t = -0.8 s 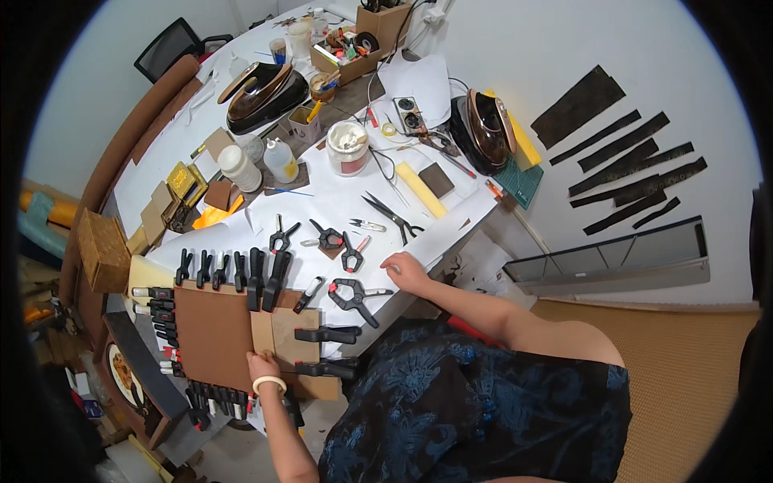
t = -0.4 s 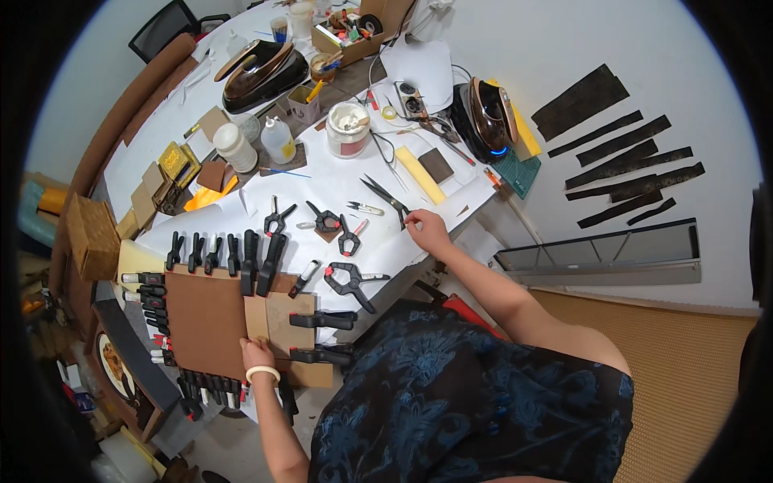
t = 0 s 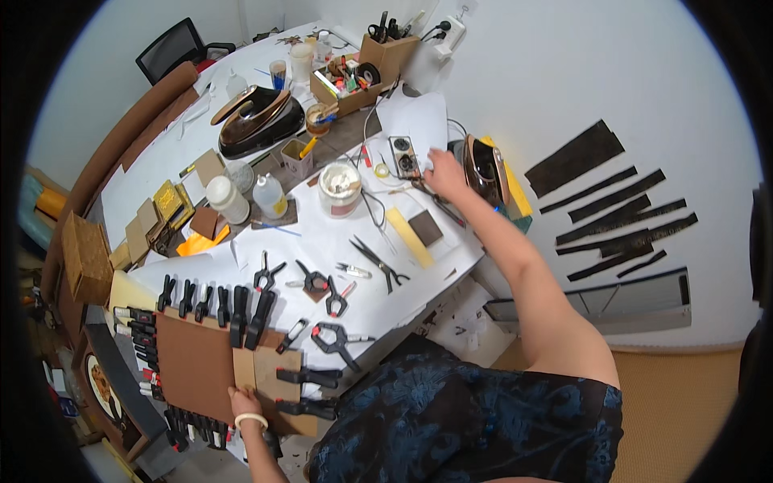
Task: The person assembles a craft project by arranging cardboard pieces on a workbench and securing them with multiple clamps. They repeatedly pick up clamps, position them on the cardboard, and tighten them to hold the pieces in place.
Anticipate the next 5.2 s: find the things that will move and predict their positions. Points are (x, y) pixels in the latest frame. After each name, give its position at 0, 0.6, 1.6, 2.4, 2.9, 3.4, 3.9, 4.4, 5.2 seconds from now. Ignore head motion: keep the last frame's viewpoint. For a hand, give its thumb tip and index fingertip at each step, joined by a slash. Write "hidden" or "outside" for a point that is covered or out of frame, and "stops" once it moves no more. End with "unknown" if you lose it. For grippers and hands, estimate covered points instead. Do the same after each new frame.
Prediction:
white glue jar with red label: (339, 191) (339, 191) (339, 191) (339, 191) (339, 191) (339, 191) (323, 195) (309, 187) (308, 194)
glue brush: (348, 185) (348, 185) (348, 185) (339, 130) (314, 121) (324, 110) stops
clear round jar lid: (239, 176) (239, 176) (239, 176) (239, 176) (239, 176) (239, 176) (239, 176) (239, 176) (235, 148)
left hand: (248, 392)/(241, 391) (246, 411)/(231, 405) (247, 397)/(240, 400) (249, 395)/(244, 398) (250, 401)/(244, 402) (250, 397)/(247, 402) (248, 398)/(246, 405) (251, 396)/(246, 399) (255, 395)/(251, 395)
right hand: (428, 170)/(430, 157) (440, 80)/(440, 73) (380, 166)/(379, 161) (359, 113)/(360, 117) (319, 101)/(324, 99) (337, 157)/(340, 154) (324, 218)/(341, 175) (307, 206)/(308, 183) (249, 167)/(235, 132)

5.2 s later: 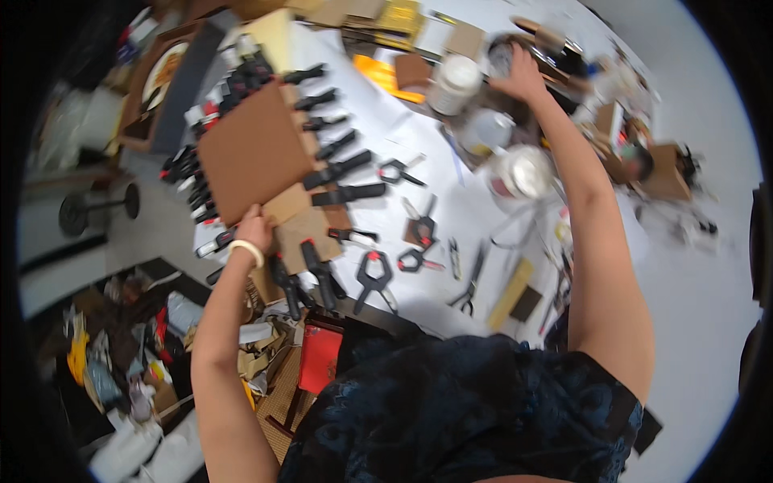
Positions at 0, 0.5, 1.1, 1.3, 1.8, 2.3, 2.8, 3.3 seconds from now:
clear round jar lid: (504, 57) (526, 164) (517, 162) (523, 164) (531, 166) stops
large black spring clamp with red tips: (374, 279) (374, 279) (374, 279) (374, 279) (374, 279) (374, 279) (388, 263) (410, 232)
small black spring clamp with red tips: (415, 258) (415, 258) (415, 258) (415, 258) (415, 258) (415, 258) (415, 258) (443, 250)
left hand: (269, 225)/(266, 220) (264, 220)/(260, 213) (267, 222)/(262, 216) (270, 218)/(264, 213) (282, 230)/(274, 210) (276, 248)/(285, 228) (269, 254)/(269, 234) (244, 279)/(243, 265)
right hand: (493, 83)/(516, 46) (513, 187)/(539, 145) (506, 162)/(526, 134) (513, 162)/(537, 135) (360, 274)/(362, 263) (373, 305)/(377, 299) (377, 282)/(410, 261) (402, 253)/(413, 245)

